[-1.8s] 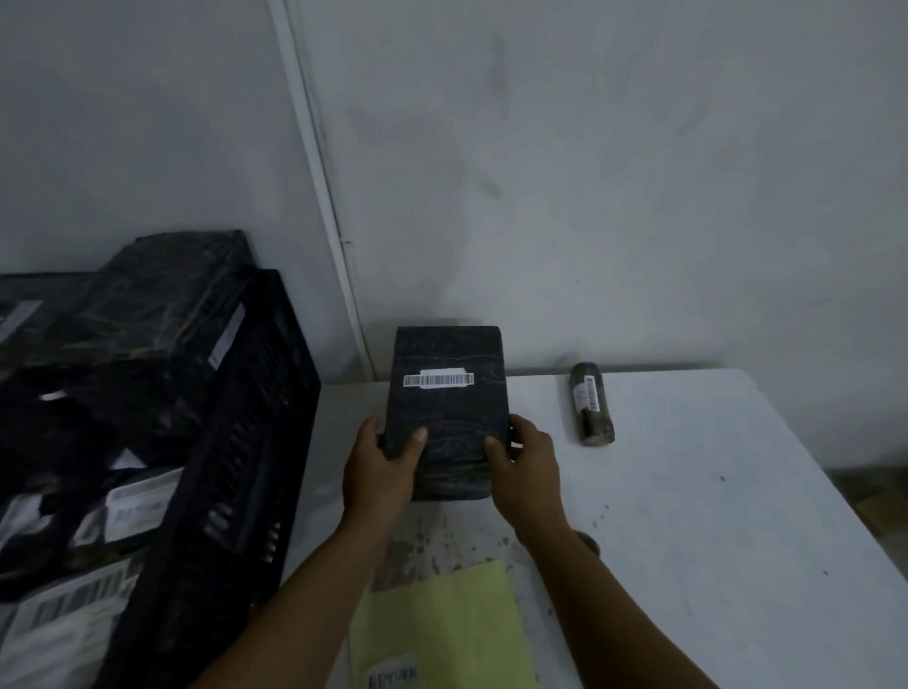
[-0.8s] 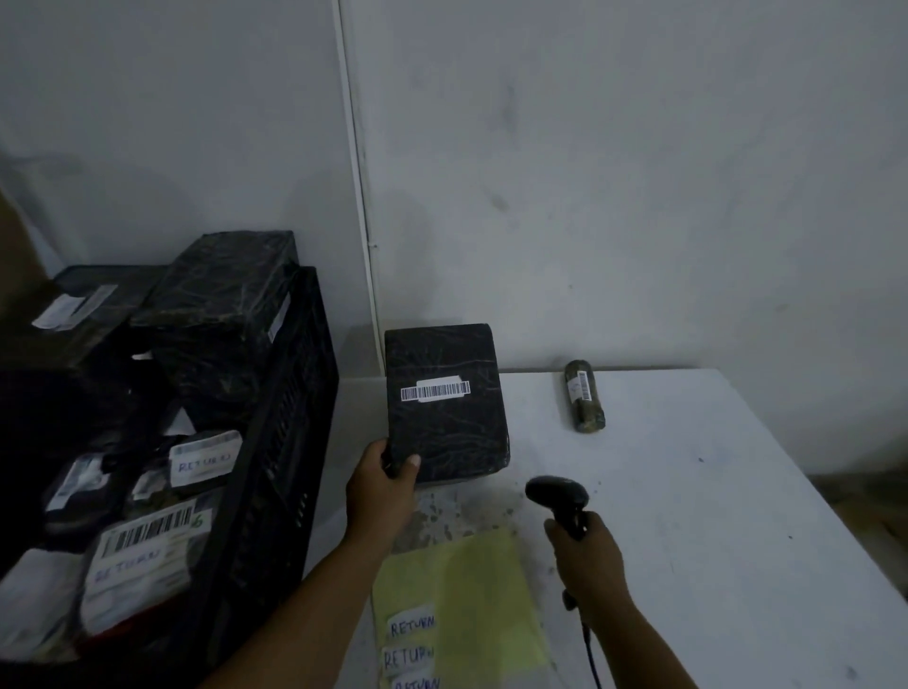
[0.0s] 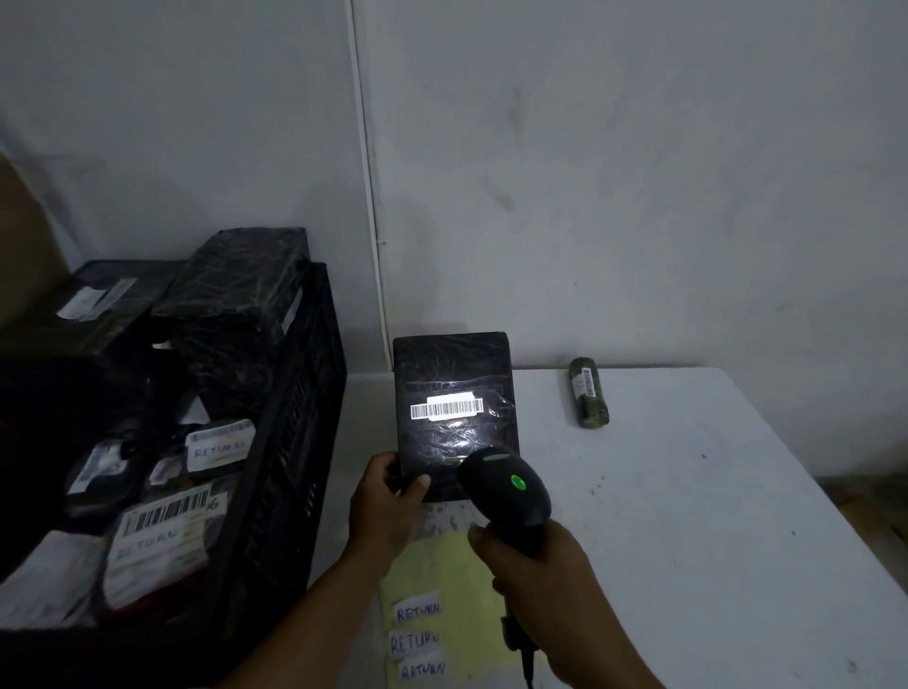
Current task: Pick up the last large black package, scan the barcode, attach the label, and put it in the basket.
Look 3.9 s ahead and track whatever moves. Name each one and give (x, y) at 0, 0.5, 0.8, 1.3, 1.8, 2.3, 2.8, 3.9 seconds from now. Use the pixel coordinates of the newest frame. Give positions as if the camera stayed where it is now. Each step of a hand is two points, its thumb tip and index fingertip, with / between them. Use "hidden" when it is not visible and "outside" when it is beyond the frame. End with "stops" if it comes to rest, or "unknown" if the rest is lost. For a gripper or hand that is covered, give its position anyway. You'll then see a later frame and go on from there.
large black wrapped package: (454, 412) (457, 421) (457, 427) (462, 434) (463, 433) (464, 430) (465, 427) (449, 404)
black barcode scanner: (516, 533) (528, 547) (534, 557) (539, 571) (546, 573) (551, 574) (559, 577) (581, 522)
left hand: (423, 477)/(406, 457) (424, 488)/(409, 467) (425, 496)/(409, 474) (431, 505)/(415, 483) (434, 503)/(417, 480) (437, 501)/(419, 478) (439, 497)/(423, 475) (418, 419)/(420, 427)
right hand: (474, 531)/(489, 549) (482, 548)/(499, 570) (487, 556)/(503, 584) (499, 576)/(511, 594) (505, 577)/(523, 599) (508, 578)/(524, 597) (512, 580)/(529, 601) (567, 526)/(574, 538)

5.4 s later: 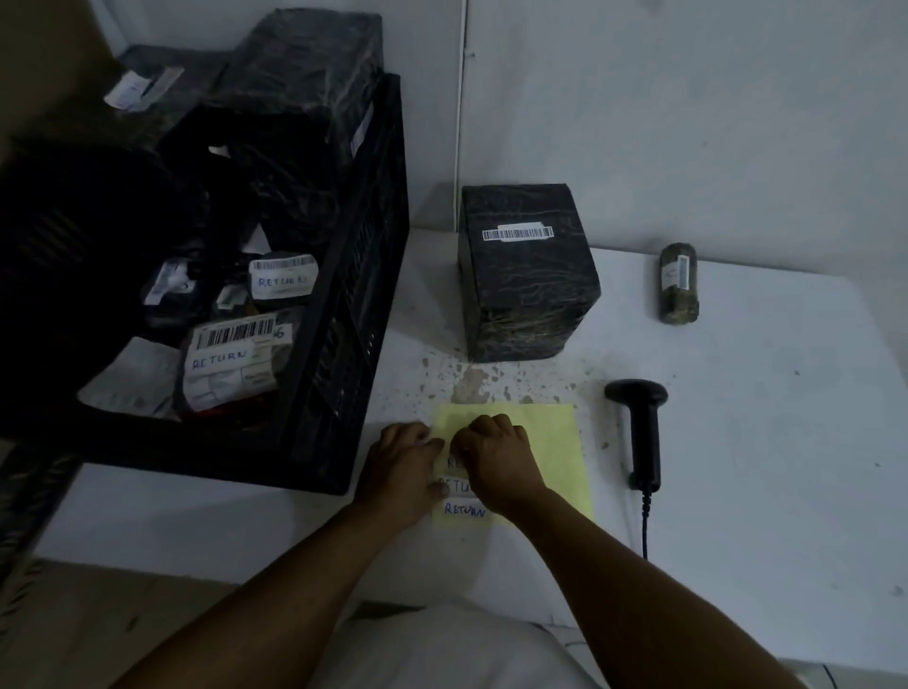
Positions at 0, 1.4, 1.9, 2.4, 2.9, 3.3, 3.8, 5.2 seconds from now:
large black wrapped package: (525, 270) (525, 270) (525, 270) (521, 267) (523, 267) (533, 266) (520, 147) outside
white RETURN label: (458, 462) (551, 273) (535, 239) (537, 243) (533, 246) (543, 239) (514, 82) outside
left hand: (450, 484)/(440, 436) (541, 283)/(528, 271) (515, 250)/(513, 252) (505, 237)/(473, 223) (505, 254)/(493, 248) (506, 245)/(500, 236) (442, 95)/(452, 73) outside
right hand: (465, 452)/(457, 449) (552, 288)/(537, 257) (543, 236)/(547, 221) (552, 234)/(578, 230) (550, 254)/(584, 240) (590, 249)/(587, 249) (629, 121)/(625, 110) (101, 314)/(116, 255)

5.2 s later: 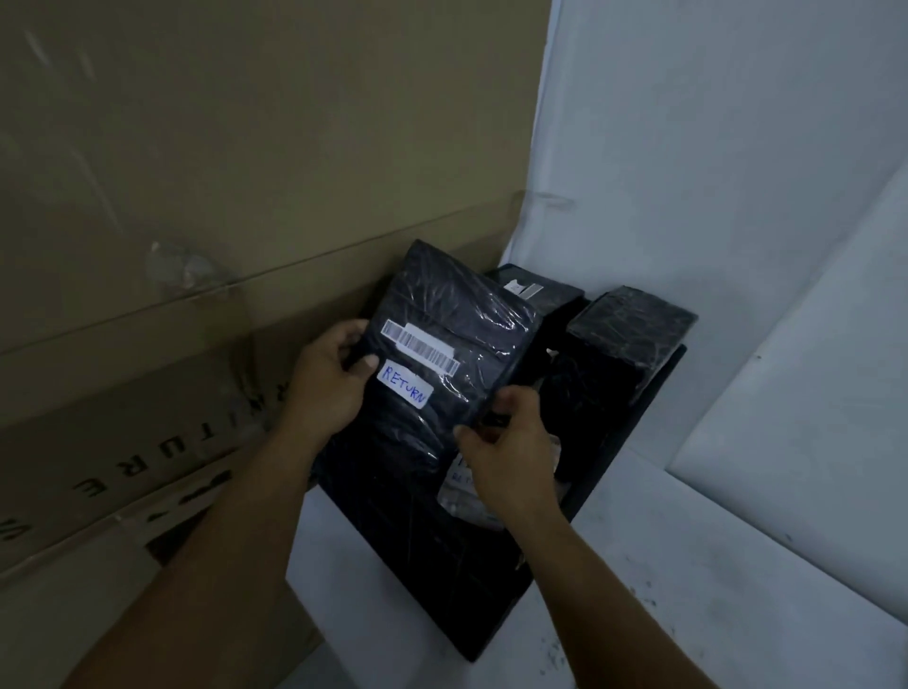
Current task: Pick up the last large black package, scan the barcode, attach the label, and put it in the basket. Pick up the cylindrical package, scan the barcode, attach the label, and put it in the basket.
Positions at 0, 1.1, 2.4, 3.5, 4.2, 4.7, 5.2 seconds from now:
large black wrapped package: (433, 367) (426, 375) hidden hidden (519, 449) stops
small cylindrical package: outside outside outside (728, 651) (701, 614) (700, 608) (689, 596)
left hand: (372, 357)/(375, 325) (432, 332)/(427, 317) (723, 679)/(722, 643) (695, 582)/(695, 585) (657, 590)/(650, 580) (662, 589)/(647, 569) (647, 579)/(634, 560)
right hand: (457, 425)/(488, 398) (496, 397)/(512, 347) outside outside/(797, 666) outside outside outside

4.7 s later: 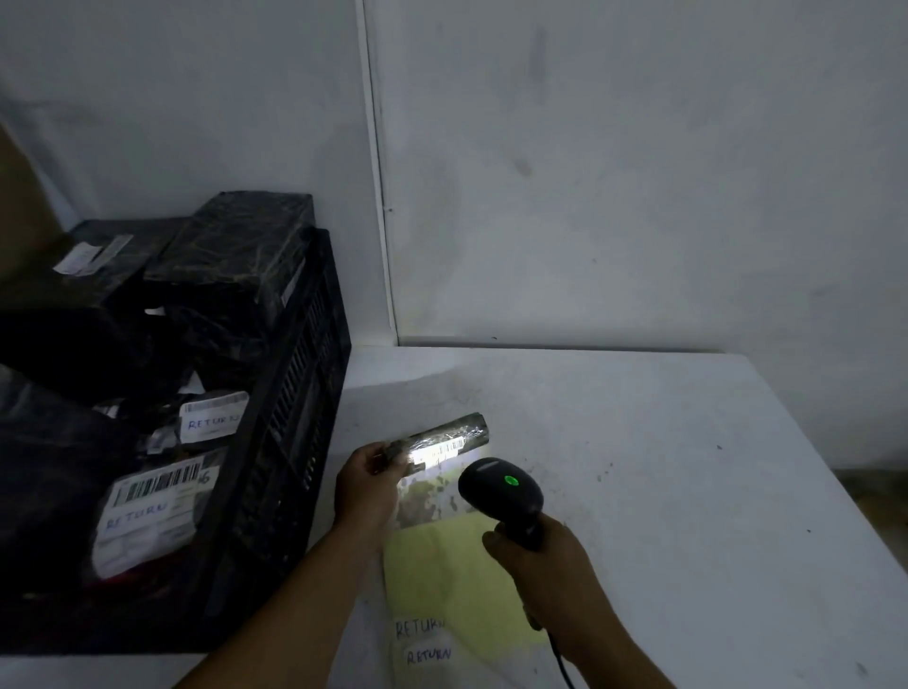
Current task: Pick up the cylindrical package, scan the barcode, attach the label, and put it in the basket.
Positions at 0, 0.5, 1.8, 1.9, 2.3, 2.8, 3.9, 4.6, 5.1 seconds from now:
black barcode scanner: (516, 523) (522, 530) (581, 516) (582, 517) (573, 510) stops
small cylindrical package: (436, 445) (426, 442) (445, 477) (445, 477) (443, 475) (443, 475) (443, 475) (443, 475) (449, 469)
white RETURN label: (420, 627) (420, 627) (420, 627) (420, 627) (420, 627) (420, 627) (462, 533) (443, 477) (442, 469)
left hand: (403, 453)/(390, 445) (393, 453)/(379, 446) (409, 473)/(396, 478) (406, 473)/(396, 478) (396, 492)/(377, 483) (398, 654)/(392, 593) (411, 656)/(395, 580) (435, 477)/(430, 472) (425, 469)/(421, 465)
right hand: (492, 541)/(504, 554) (499, 553)/(509, 564) (571, 519)/(578, 520) (571, 518)/(579, 519) (552, 516)/(606, 496) (402, 622)/(401, 599) (462, 540)/(472, 542) (458, 464)/(450, 439) (456, 451)/(487, 431)

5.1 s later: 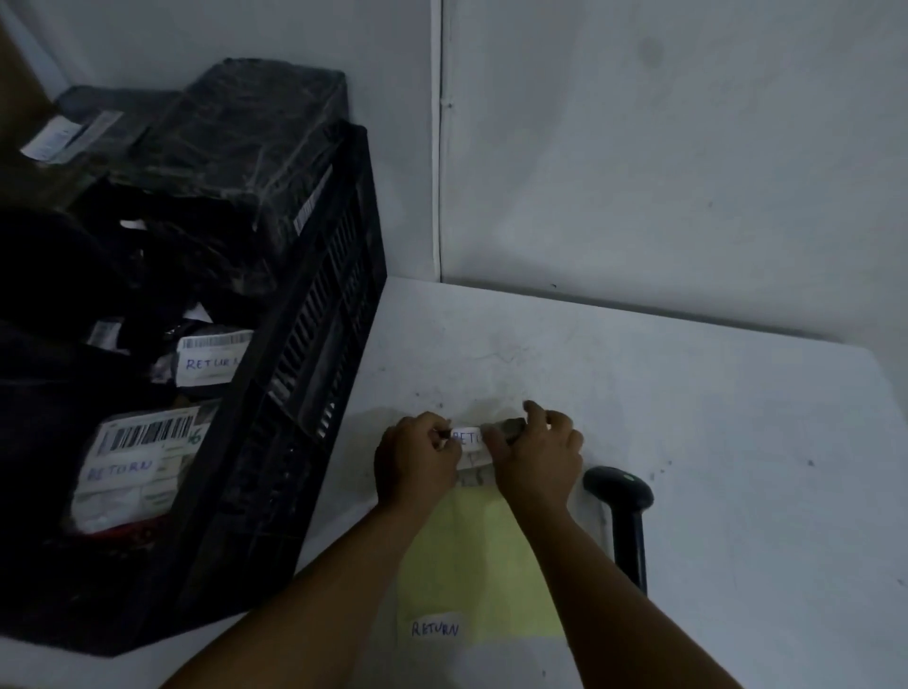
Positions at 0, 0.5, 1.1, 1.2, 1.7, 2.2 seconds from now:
small cylindrical package: (480, 440) (477, 441) (478, 404) (452, 373) (87, 351) (138, 394)
white RETURN label: (471, 439) (475, 442) (479, 397) (456, 362) (98, 343) (146, 376)
left hand: (452, 439)/(449, 433) (449, 429)/(439, 433) (450, 438)/(431, 392) (423, 416)/(397, 364) (85, 405)/(26, 403) (137, 408)/(82, 421)
right hand: (490, 424)/(529, 405) (505, 420)/(523, 415) (514, 371)/(530, 357) (499, 333)/(508, 322) (224, 352)/(255, 304) (211, 370)/(255, 322)

